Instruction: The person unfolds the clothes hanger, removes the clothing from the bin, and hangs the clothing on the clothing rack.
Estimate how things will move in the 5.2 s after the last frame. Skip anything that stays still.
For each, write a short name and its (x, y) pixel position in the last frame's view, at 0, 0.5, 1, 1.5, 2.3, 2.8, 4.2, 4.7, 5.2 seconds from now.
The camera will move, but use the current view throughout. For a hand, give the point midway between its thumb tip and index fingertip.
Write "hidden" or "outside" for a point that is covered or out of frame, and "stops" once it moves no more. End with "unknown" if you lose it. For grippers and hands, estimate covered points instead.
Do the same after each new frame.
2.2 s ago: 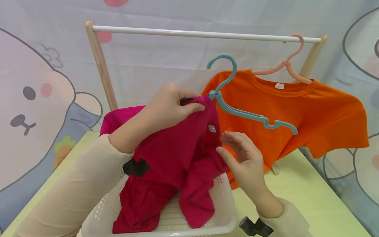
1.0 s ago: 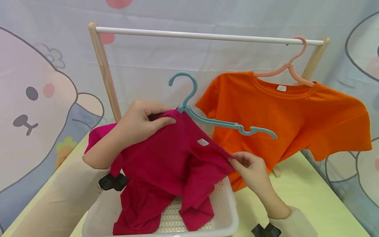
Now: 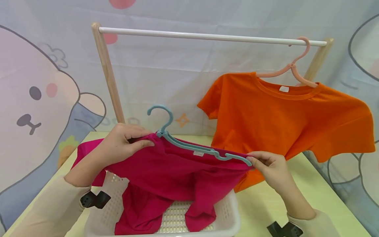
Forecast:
magenta T-shirt: (166, 178) (167, 178) (170, 179) (173, 179) (176, 179) (176, 180) (183, 178) (184, 185) (185, 186)
teal folding hanger: (163, 133) (160, 131) (174, 134) (187, 132) (195, 135) (194, 136) (230, 127) (214, 135) (212, 137)
left hand: (155, 140) (154, 139) (165, 141) (177, 139) (185, 143) (185, 144) (136, 141) (162, 153) (170, 155)
right hand: (242, 156) (244, 151) (235, 142) (226, 134) (213, 145) (214, 153) (245, 144) (235, 150) (233, 151)

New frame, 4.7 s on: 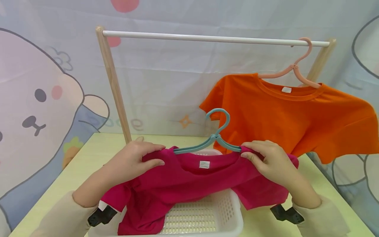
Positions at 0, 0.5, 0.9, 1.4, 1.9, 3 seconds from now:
magenta T-shirt: (187, 186) (187, 187) (187, 187) (187, 185) (192, 179) (224, 145)
teal folding hanger: (216, 136) (214, 138) (211, 140) (204, 138) (217, 124) (265, 68)
left hand: (164, 153) (173, 155) (175, 154) (169, 153) (152, 150) (125, 178)
right hand: (237, 151) (235, 152) (234, 153) (240, 155) (253, 146) (291, 104)

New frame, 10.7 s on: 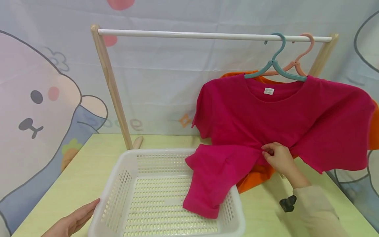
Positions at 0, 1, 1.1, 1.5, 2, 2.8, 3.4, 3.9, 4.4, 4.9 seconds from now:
magenta T-shirt: (261, 135) (261, 134) (261, 134) (261, 134) (261, 134) (262, 133) (265, 122) (267, 118) (270, 125) hidden
right hand: (257, 149) (224, 153) (221, 156) (219, 161) (219, 160) (224, 151) (241, 129) (255, 125) (251, 136) unknown

